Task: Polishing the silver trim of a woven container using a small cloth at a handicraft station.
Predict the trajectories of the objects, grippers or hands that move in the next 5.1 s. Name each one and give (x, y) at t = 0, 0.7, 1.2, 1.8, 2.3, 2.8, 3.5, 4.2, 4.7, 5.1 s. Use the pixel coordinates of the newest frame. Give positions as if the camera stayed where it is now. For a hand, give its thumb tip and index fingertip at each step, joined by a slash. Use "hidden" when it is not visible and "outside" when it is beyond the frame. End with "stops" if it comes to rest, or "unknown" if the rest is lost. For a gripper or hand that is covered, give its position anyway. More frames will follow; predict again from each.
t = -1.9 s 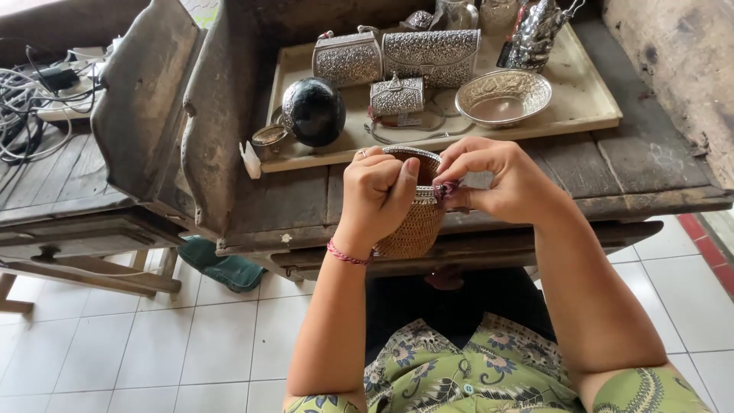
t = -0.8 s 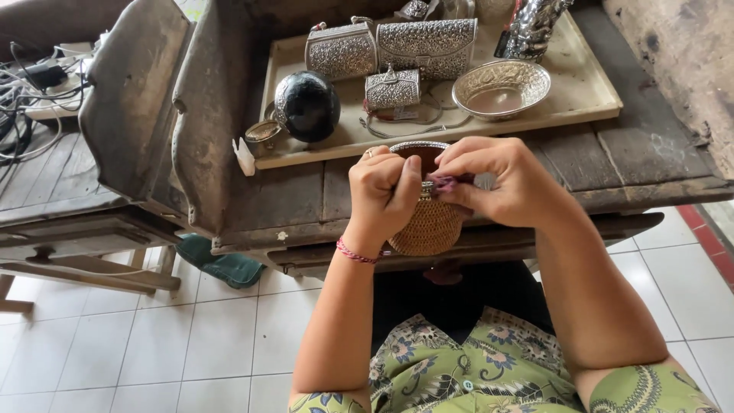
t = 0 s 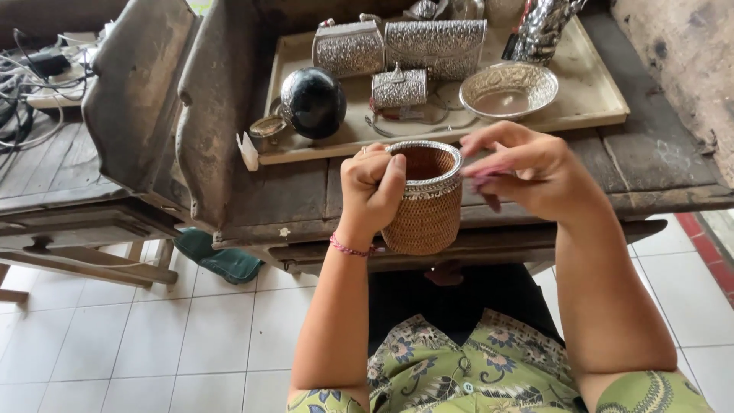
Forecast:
woven container with silver rim: (421, 201) (417, 201) (417, 199) (413, 201) (408, 200) (402, 200) (406, 202) (397, 206) (433, 204) (434, 203)
small purple polishing cloth: (489, 181) (464, 173) (435, 182) (438, 179) (440, 175) (427, 161) (421, 193) (432, 176) (461, 183) (450, 190)
left hand: (400, 157)/(382, 194) (393, 155)/(383, 189) (420, 153)/(403, 192) (409, 154)/(393, 190) (399, 154)/(382, 190) (387, 156)/(369, 192) (401, 161)/(384, 194) (376, 166)/(364, 196) (426, 162)/(409, 200) (427, 165)/(405, 203)
right hand: (475, 186)/(468, 175) (454, 181)/(446, 172) (419, 202)/(437, 187) (426, 187)/(441, 182) (432, 179)/(437, 176) (423, 172)/(437, 149) (411, 198)/(420, 185) (435, 182)/(429, 168) (448, 196)/(450, 177) (435, 204)/(444, 185)

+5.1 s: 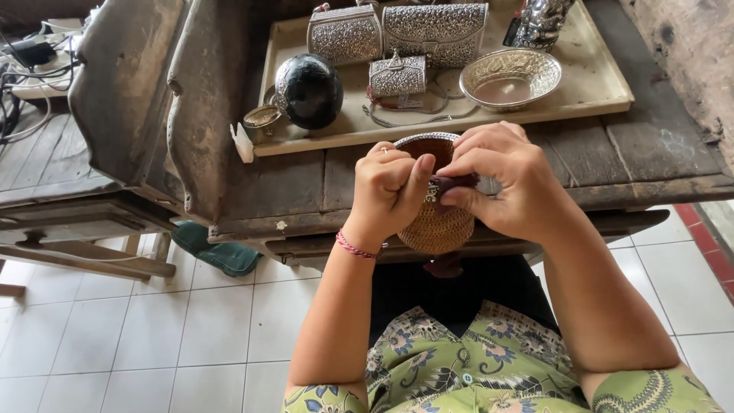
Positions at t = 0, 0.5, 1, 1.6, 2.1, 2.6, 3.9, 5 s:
woven container with silver rim: (436, 197) (435, 198) (429, 198) (429, 202) (418, 198) (418, 200) (403, 200) (422, 199)
small purple polishing cloth: (452, 184) (450, 188) (447, 189) (450, 192) (456, 179) (435, 196) (431, 179) (450, 181)
left hand: (429, 157)/(406, 197) (430, 161)/(409, 202) (417, 161)/(384, 197) (420, 167)/(394, 205) (390, 150)/(398, 180) (418, 164)/(404, 201) (396, 164)/(379, 201) (416, 164)/(404, 194)
right hand: (436, 198)/(446, 178) (429, 204)/(445, 186) (446, 195)/(438, 177) (442, 211)/(441, 186) (449, 187)/(448, 172) (421, 205)/(429, 184) (431, 184)/(430, 168) (445, 188)/(448, 173)

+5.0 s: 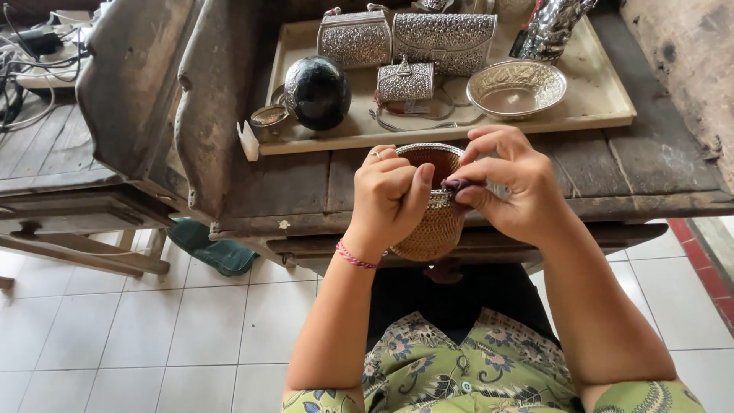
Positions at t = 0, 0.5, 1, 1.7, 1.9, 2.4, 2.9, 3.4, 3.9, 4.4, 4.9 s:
woven container with silver rim: (430, 204) (433, 204) (425, 205) (433, 201) (433, 199) (433, 198) (426, 197) (425, 193) (426, 199) (419, 201) (421, 189)
small purple polishing cloth: (459, 187) (467, 182) (460, 180) (453, 198) (464, 193) (460, 190) (445, 194) (437, 195) (450, 208) (451, 201) (441, 193)
left hand: (426, 169)/(412, 199) (423, 170)/(408, 204) (404, 170)/(390, 205) (439, 170)/(418, 204) (428, 171)/(408, 207) (420, 165)/(399, 204) (408, 164)/(386, 203) (409, 169)/(387, 205) (402, 171)/(375, 201) (394, 165)/(369, 193) (425, 171)/(426, 179)
right hand: (455, 194)/(457, 179) (466, 185)/(464, 171) (462, 186)/(456, 170) (439, 209)/(450, 196) (464, 196)/(464, 185) (459, 193)/(460, 179) (442, 203)/(439, 186) (434, 206)/(438, 188) (458, 215)/(446, 197) (456, 201)/(443, 185) (441, 194)/(437, 183)

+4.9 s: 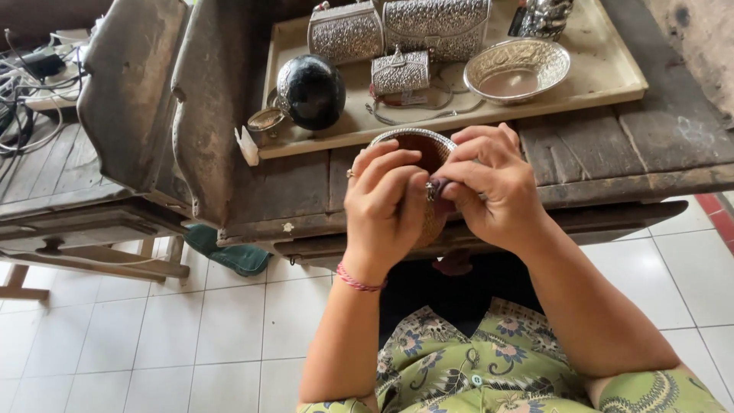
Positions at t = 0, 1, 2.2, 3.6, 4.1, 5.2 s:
woven container with silver rim: (417, 189) (408, 177) (429, 192) (411, 192) (413, 187) (402, 183)
small purple polishing cloth: (439, 192) (438, 173) (452, 194) (447, 184) (445, 188) (444, 165)
left hand: (419, 172)/(422, 180) (390, 157)/(390, 168) (415, 161)/(417, 175) (392, 160)/(395, 177) (390, 153)/(396, 171) (360, 142)/(379, 147)
right hand: (438, 193)/(435, 181) (421, 185)/(422, 171) (436, 206)/(446, 198) (443, 197)/(437, 172) (431, 192)/(436, 179) (437, 174)/(434, 156)

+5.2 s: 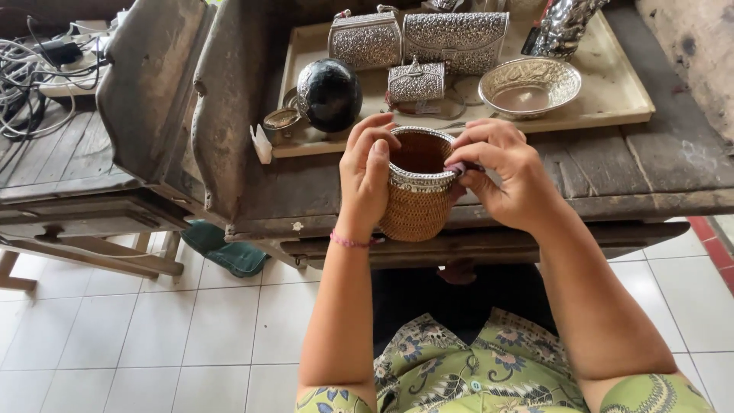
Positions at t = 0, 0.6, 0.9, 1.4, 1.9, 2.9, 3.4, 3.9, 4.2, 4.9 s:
woven container with silver rim: (417, 186) (444, 181) (437, 186) (436, 183) (434, 183) (426, 184) (432, 181) stops
small purple polishing cloth: (460, 171) (452, 197) (477, 191) (465, 192) (468, 175) (446, 191) (449, 187) (470, 186) (458, 191) (458, 179)
left hand: (380, 144)/(397, 149) (463, 220)/(435, 129) (459, 216)/(422, 131) (457, 208)/(421, 130) (456, 213)/(413, 131) (451, 217)/(407, 139) (456, 212)/(416, 134) (449, 217)/(403, 117) (463, 221)/(414, 123) (463, 211)/(419, 116)
right hand: (454, 179)/(450, 162) (447, 184)/(464, 182) (467, 194)/(478, 182) (455, 193)/(462, 180) (468, 206)/(459, 179) (436, 196)/(445, 181) (441, 192)/(451, 179) (461, 190)/(461, 180) (448, 196)/(453, 180) (445, 181)/(453, 166)

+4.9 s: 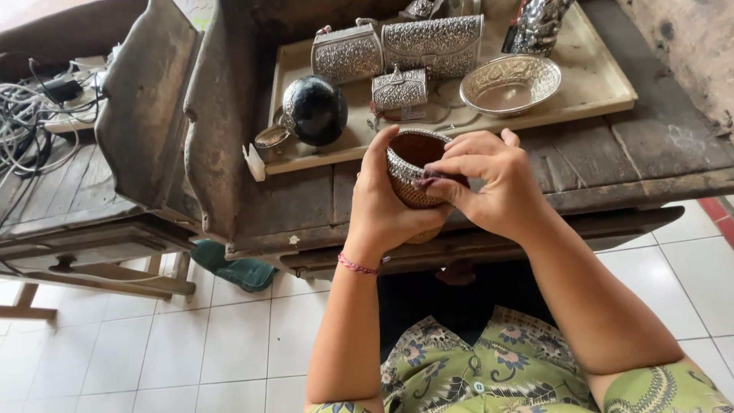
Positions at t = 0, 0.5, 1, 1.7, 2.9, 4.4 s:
woven container with silver rim: (417, 184) (417, 184) (413, 185) (413, 185) (411, 185) (438, 181)
small purple polishing cloth: (438, 181) (440, 180) (433, 180) (447, 183) (452, 178) (458, 193)
left hand: (447, 212)/(396, 124) (447, 209)/(395, 119) (444, 207)/(390, 123) (439, 211)/(388, 125) (427, 212)/(382, 126) (462, 225)/(410, 139)
right hand: (426, 184)/(433, 169) (427, 185)/(431, 169) (424, 187)/(426, 171) (444, 189)/(442, 174) (443, 190)/(444, 173) (437, 203)/(453, 192)

